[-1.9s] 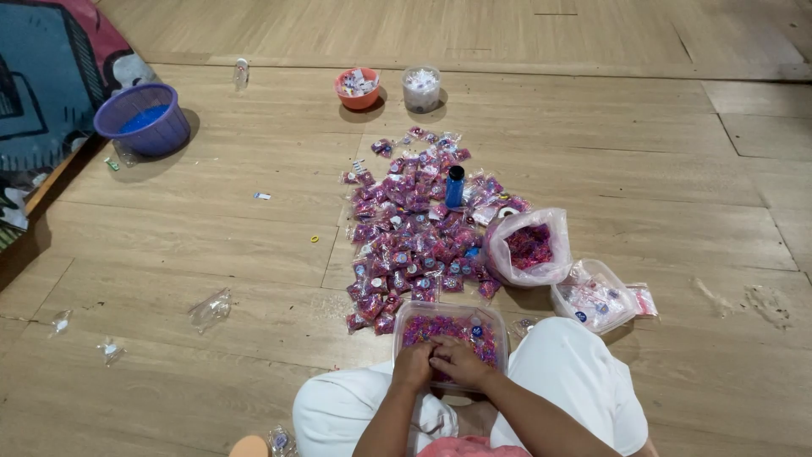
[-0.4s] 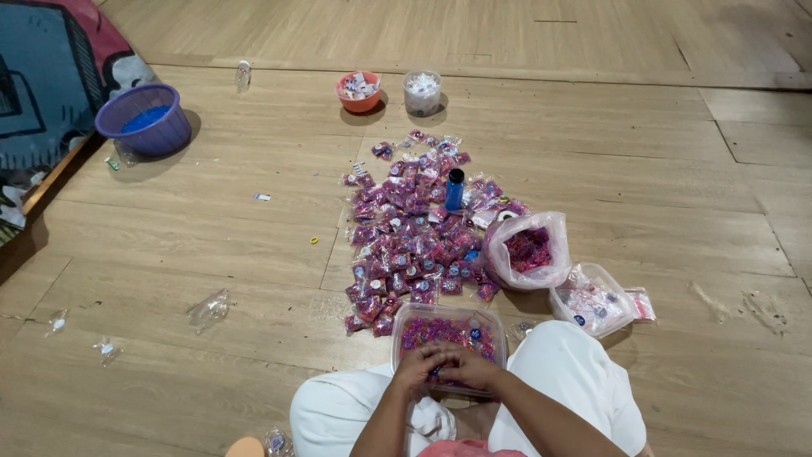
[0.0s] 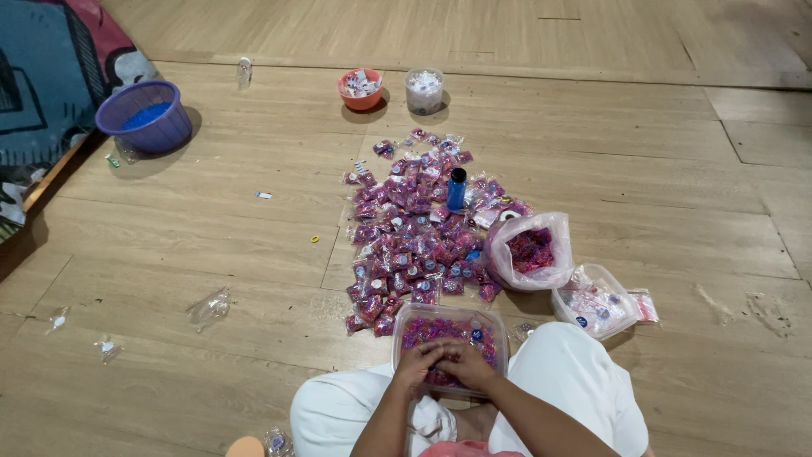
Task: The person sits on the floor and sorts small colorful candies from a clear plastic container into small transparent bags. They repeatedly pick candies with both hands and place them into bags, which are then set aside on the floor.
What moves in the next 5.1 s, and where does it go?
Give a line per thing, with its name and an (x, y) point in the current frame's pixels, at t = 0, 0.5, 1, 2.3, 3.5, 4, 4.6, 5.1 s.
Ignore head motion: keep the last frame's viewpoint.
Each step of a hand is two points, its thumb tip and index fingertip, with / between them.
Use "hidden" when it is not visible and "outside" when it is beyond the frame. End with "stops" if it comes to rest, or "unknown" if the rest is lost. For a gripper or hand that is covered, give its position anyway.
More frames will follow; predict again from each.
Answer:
left hand: (445, 349)/(446, 343) (440, 346)/(439, 339) (448, 356)/(448, 350) (445, 353)/(445, 347) (436, 337)/(432, 332) (443, 340)/(441, 333) (437, 334)/(437, 335) (435, 333)/(435, 339)
right hand: (436, 363)/(427, 353) (439, 358)/(437, 347) (439, 371)/(432, 371) (438, 366)/(433, 371) (439, 351)/(435, 330) (439, 361)/(430, 336) (435, 354)/(430, 339) (441, 349)/(438, 343)

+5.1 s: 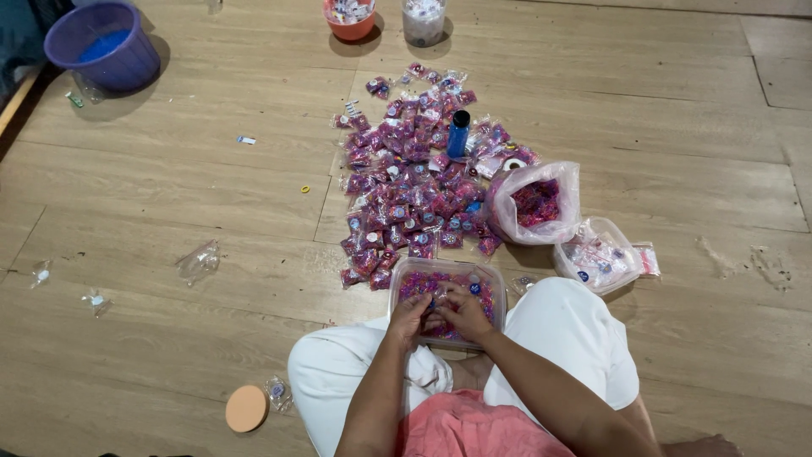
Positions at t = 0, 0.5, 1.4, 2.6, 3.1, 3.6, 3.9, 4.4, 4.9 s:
right hand: (437, 310)/(434, 304) (433, 320)/(431, 317) (431, 319)/(427, 301) (435, 319)/(429, 315) (435, 306)/(435, 300) (439, 299)/(443, 294) (439, 295)/(443, 291) (437, 304)/(435, 283) (434, 316)/(432, 313)

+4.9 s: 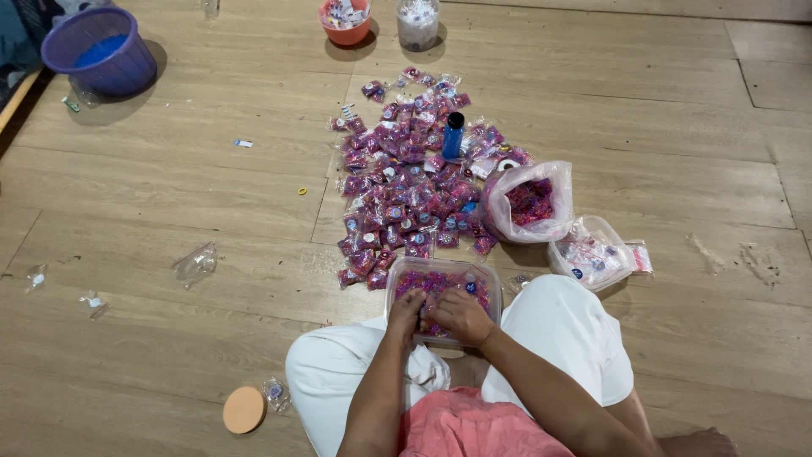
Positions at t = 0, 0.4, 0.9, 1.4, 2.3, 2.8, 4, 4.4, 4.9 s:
left hand: (425, 292)/(423, 291) (426, 293)/(425, 291) (428, 293)/(427, 293) (426, 299)/(419, 286) (435, 299)/(423, 285) (434, 301)/(415, 280) (433, 314)/(429, 291) (439, 314)/(434, 294) (440, 313)/(432, 293)
right hand: (431, 318)/(429, 315) (427, 336)/(428, 327) (428, 319)/(421, 318) (446, 297)/(428, 288) (447, 291)/(450, 291) (454, 306)/(454, 308) (444, 299)/(439, 284) (436, 304)/(432, 290) (441, 304)/(436, 291)

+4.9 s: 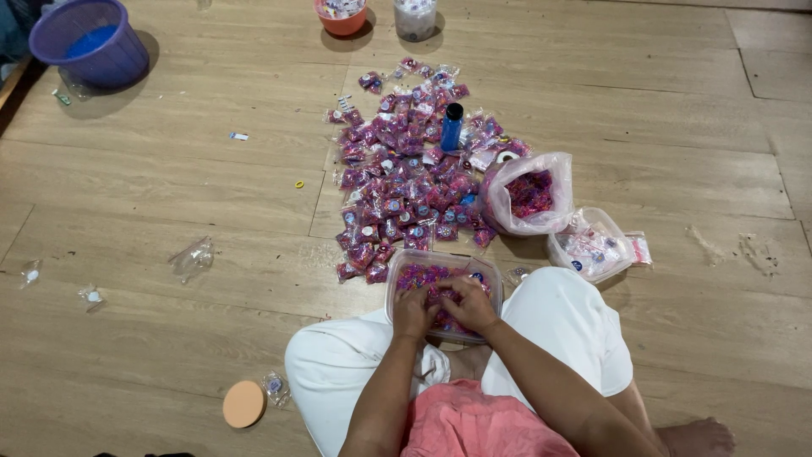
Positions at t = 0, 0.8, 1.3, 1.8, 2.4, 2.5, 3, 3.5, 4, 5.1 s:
left hand: (439, 307)/(431, 287) (433, 307)/(428, 283) (442, 314)/(436, 280) (435, 296)/(434, 287) (439, 300)/(434, 287) (438, 301)/(435, 288) (438, 297)/(434, 288) (434, 296)/(431, 286) (434, 297)/(433, 290) (446, 305)/(442, 302)
right hand: (440, 298)/(435, 284) (437, 306)/(427, 299) (439, 297)/(438, 298) (440, 294)/(438, 288) (433, 316)/(431, 297) (433, 319)/(433, 302) (434, 311)/(430, 299) (437, 303)/(439, 297) (441, 301)/(435, 299) (434, 318)/(429, 309)

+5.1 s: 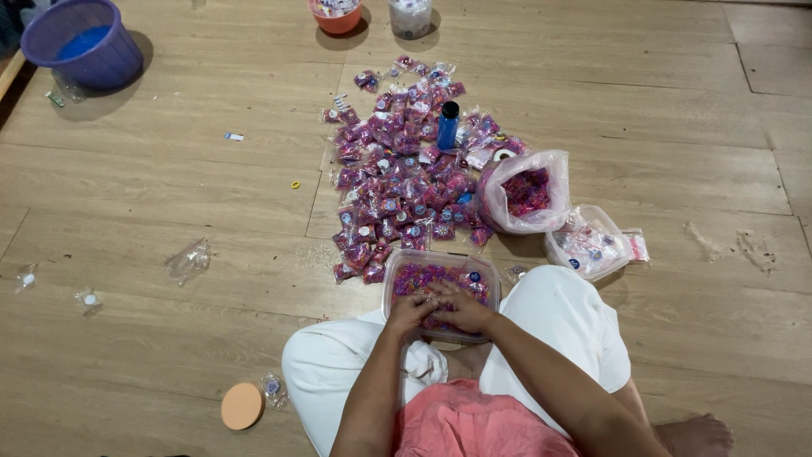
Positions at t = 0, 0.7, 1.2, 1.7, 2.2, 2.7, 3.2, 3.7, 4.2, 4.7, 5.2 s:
left hand: (444, 304)/(440, 300) (426, 292)/(428, 291) (431, 292)/(433, 293) (423, 281)/(424, 282) (433, 290)/(434, 289) (432, 289)/(434, 288) (433, 292)/(435, 294) (434, 287)/(435, 288) (433, 287)/(438, 291) (435, 288)/(434, 283) (435, 287)/(436, 281)
right hand: (432, 317)/(428, 308) (433, 302)/(432, 298) (431, 309)/(429, 307) (427, 298)/(423, 286) (428, 309)/(418, 302) (427, 306)/(418, 306) (430, 309)/(418, 306) (431, 306)/(425, 306) (430, 309)/(419, 297) (437, 294)/(431, 290) (437, 298)/(431, 290)

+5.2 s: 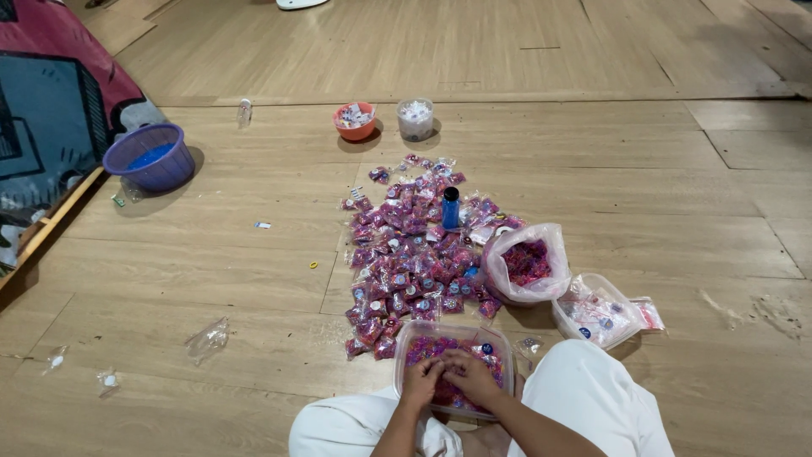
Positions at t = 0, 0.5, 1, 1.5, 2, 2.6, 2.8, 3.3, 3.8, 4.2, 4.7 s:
small transparent bag: (440, 367) (441, 371) (443, 365) (443, 369) (442, 367) (427, 364) (429, 368) (429, 374) (428, 378) (432, 380) (443, 383)
left hand: (443, 362)/(444, 357) (442, 365)/(445, 361) (458, 374)/(441, 348) (447, 375)/(450, 361) (446, 372)/(452, 365) (433, 357)/(423, 353) (437, 361)/(426, 353) (439, 368)/(428, 359) (435, 377)/(431, 377) (444, 383)/(439, 376) (441, 384)/(443, 379)
right hand: (444, 374)/(439, 365) (441, 381)/(434, 373) (452, 359)/(446, 354) (443, 376)/(438, 375) (441, 377)/(440, 376) (451, 376)/(439, 358) (449, 407)/(445, 394) (461, 384)/(462, 387) (469, 381)/(466, 384) (462, 369)/(457, 365) (446, 383)/(442, 377)

